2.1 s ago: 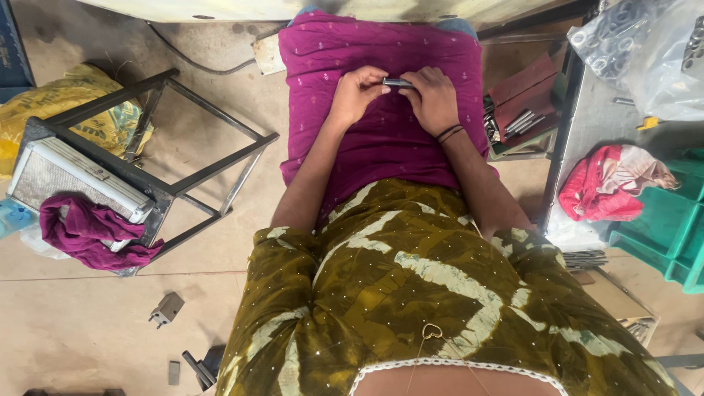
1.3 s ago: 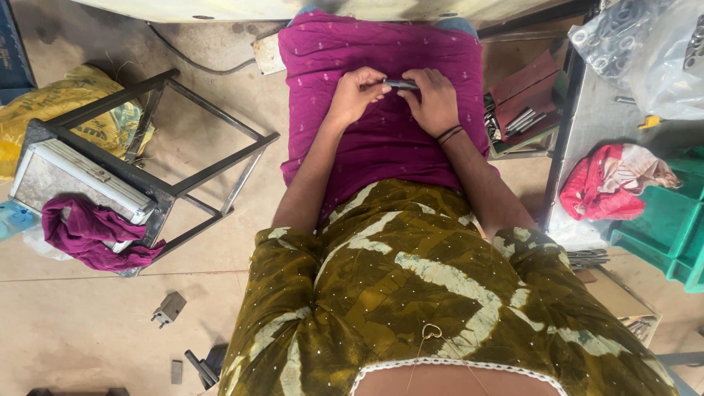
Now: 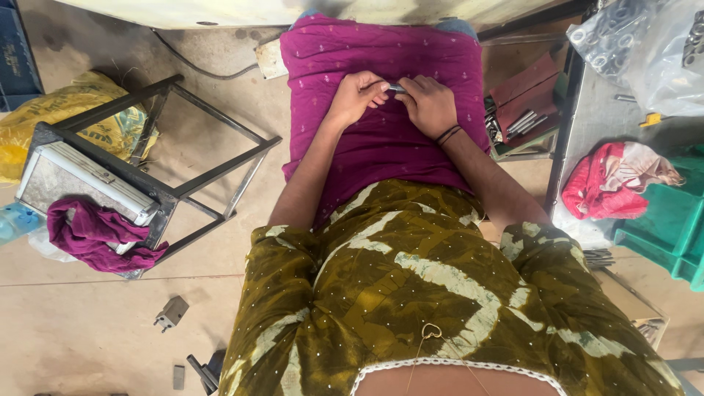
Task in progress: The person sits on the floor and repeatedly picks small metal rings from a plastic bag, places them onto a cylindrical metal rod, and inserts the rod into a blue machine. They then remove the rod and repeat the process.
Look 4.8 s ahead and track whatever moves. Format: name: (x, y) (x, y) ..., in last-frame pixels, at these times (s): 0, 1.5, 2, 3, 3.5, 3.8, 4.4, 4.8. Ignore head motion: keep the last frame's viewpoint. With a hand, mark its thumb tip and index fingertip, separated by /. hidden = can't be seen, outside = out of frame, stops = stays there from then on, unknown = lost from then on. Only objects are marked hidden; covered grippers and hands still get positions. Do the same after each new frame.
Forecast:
left hand: (385, 84)/(385, 86) (386, 67)/(394, 86) (385, 68)/(407, 77) (387, 67)/(396, 92) stops
right hand: (397, 94)/(402, 83) (405, 64)/(392, 98) (398, 67)/(390, 97) (403, 65)/(396, 97) (402, 66)/(393, 95) (406, 68)/(394, 99) (401, 67)/(394, 97) (399, 69)/(393, 99)

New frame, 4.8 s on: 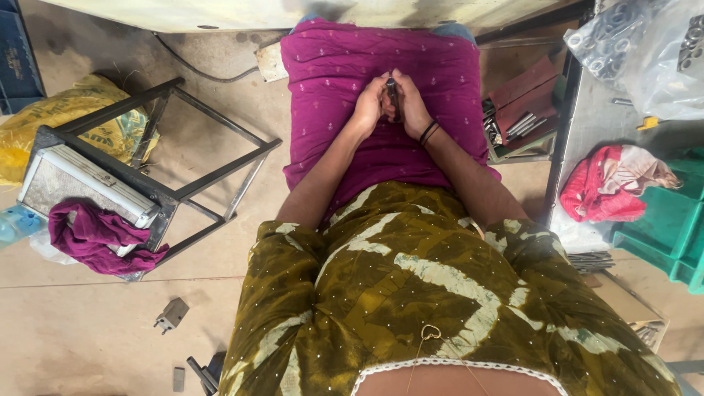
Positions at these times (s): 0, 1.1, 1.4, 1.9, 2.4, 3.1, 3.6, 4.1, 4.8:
cylindrical metal rod: (393, 95) (393, 101) (394, 93) (399, 95) (406, 81) (398, 93) (401, 95) stops
small metal ring: hidden hidden hidden hidden (394, 79) (386, 92) (390, 95) stops
left hand: (383, 74)/(391, 92) (378, 68)/(390, 90) (383, 69)/(392, 89) (392, 77)/(401, 75) (375, 62)/(382, 74) (389, 99)/(389, 89) (385, 92)/(393, 87) stops
right hand: (397, 71)/(391, 101) (390, 75)/(387, 101) (397, 69)/(390, 95) (401, 67)/(394, 94) (409, 89)/(408, 76) (405, 97)/(401, 85) (396, 100)/(403, 91) (394, 101)/(404, 101) (394, 98)/(404, 99)

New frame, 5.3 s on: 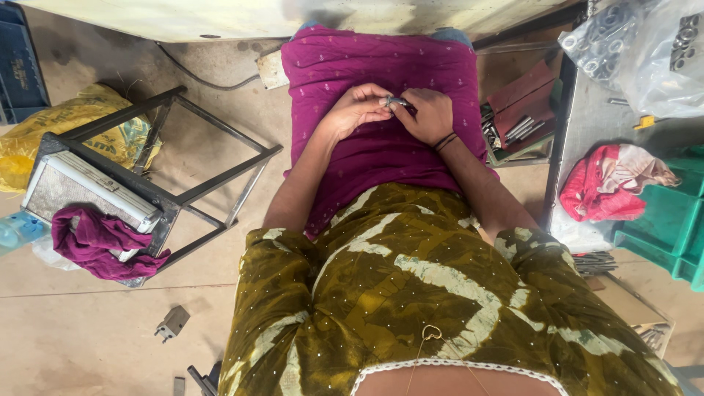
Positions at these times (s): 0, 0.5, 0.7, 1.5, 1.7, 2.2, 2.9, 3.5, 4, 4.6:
small metal ring: (389, 101) (388, 100) (389, 102) (386, 102) (388, 98) (390, 104) (390, 101) (388, 101) (377, 100) (384, 87)
left hand: (385, 100)/(389, 96) (384, 98)/(393, 95) (386, 99)/(393, 96) (384, 97)/(388, 96) (384, 95)/(391, 93) (386, 100)/(389, 100) (386, 100)/(395, 95) (385, 100)/(393, 95) (382, 95)/(384, 93) (385, 96)/(388, 80)
right hand: (391, 103)/(403, 105) (395, 105)/(401, 102) (393, 105)/(400, 103) (389, 104)/(397, 104) (393, 102)/(394, 99) (392, 105)/(400, 110) (398, 104)/(398, 101) (395, 106)/(395, 103) (398, 103)/(395, 98) (402, 102)/(403, 86)

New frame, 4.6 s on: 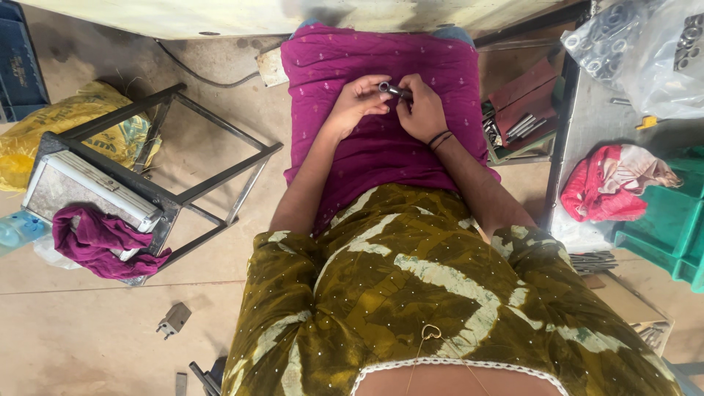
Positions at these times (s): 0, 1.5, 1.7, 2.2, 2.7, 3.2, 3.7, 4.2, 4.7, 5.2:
cylindrical metal rod: (398, 91) (410, 108) (409, 108) (407, 109) (404, 111) (399, 110) (403, 103) (405, 93) (399, 96) (400, 97)
left hand: (385, 95)/(388, 79) (394, 110)/(399, 95) (395, 110)/(399, 97) (395, 113)/(399, 99) (394, 111)/(397, 102) (390, 109)/(393, 102) (389, 101)/(392, 94) (381, 68)/(395, 71) (383, 83)/(407, 94) (389, 84)/(403, 92)
right hand: (402, 101)/(403, 85) (411, 114)/(412, 102) (412, 113)/(411, 103) (409, 115)/(409, 105) (407, 117)/(408, 105) (400, 115)/(401, 104) (395, 109)/(398, 97) (426, 72)/(399, 98) (406, 75)/(400, 111) (404, 77)/(400, 109)

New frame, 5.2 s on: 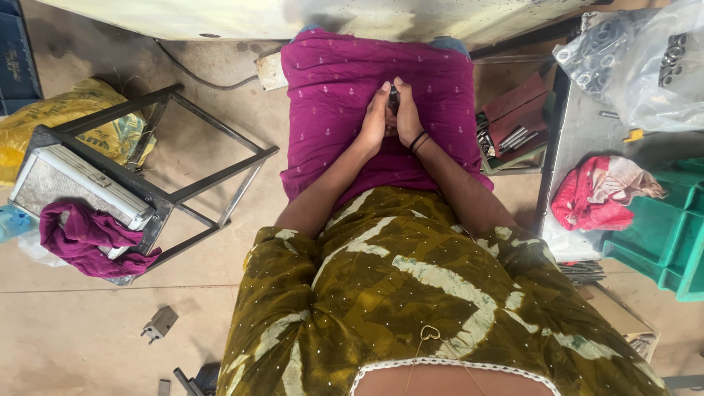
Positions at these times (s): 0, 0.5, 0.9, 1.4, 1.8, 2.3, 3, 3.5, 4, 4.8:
left hand: (384, 87)/(397, 96) (384, 89)/(400, 96) (383, 89)/(398, 94) (381, 87)/(398, 97) (380, 86)/(395, 101) (381, 85)/(401, 98) (386, 87)/(399, 95) (383, 91)/(399, 100) (384, 89)/(399, 85) (369, 77)/(396, 82)
right hand: (399, 80)/(394, 111) (400, 79)/(394, 110) (392, 82)/(385, 106) (397, 81)/(392, 113) (392, 84)/(391, 112) (401, 80)/(390, 112) (401, 84)/(392, 111) (400, 84)/(392, 110) (395, 88)/(388, 107) (387, 90)/(382, 91)

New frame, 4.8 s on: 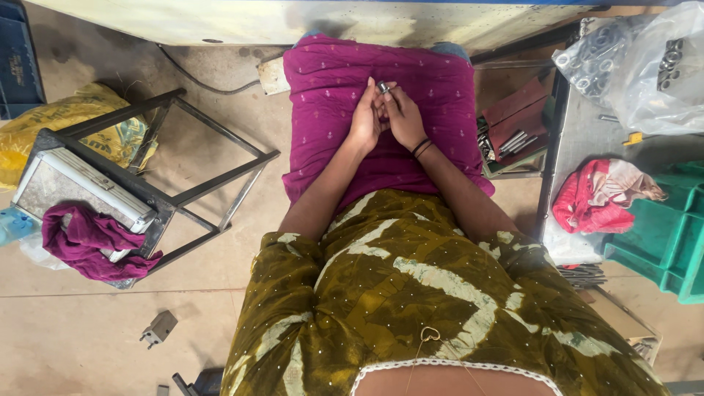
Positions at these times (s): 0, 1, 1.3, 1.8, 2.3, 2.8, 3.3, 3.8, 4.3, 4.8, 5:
cylindrical metal rod: (388, 96) (393, 101) (418, 108) (515, 165) (578, 198) (582, 209) (539, 158) (497, 108) (511, 111) (509, 112) (497, 109)
left hand: (369, 81)/(396, 85) (378, 86)/(389, 90) (402, 94)/(412, 99) (493, 148)/(499, 152) (534, 151)/(540, 151) (574, 189)/(582, 187) (590, 159)/(591, 163) (530, 97)/(523, 102) (542, 91)/(542, 107) (540, 100)/(541, 109) (530, 84)/(511, 105)
right hand: (387, 93)/(382, 95) (381, 96)/(393, 110) (409, 107)/(418, 114) (502, 155)/(504, 155) (558, 187)/(557, 187) (565, 198)/(567, 195) (686, 240)/outside (667, 94)/(665, 88) (602, 48)/(609, 49) (610, 53)/(615, 59) (639, 78)/(640, 83)

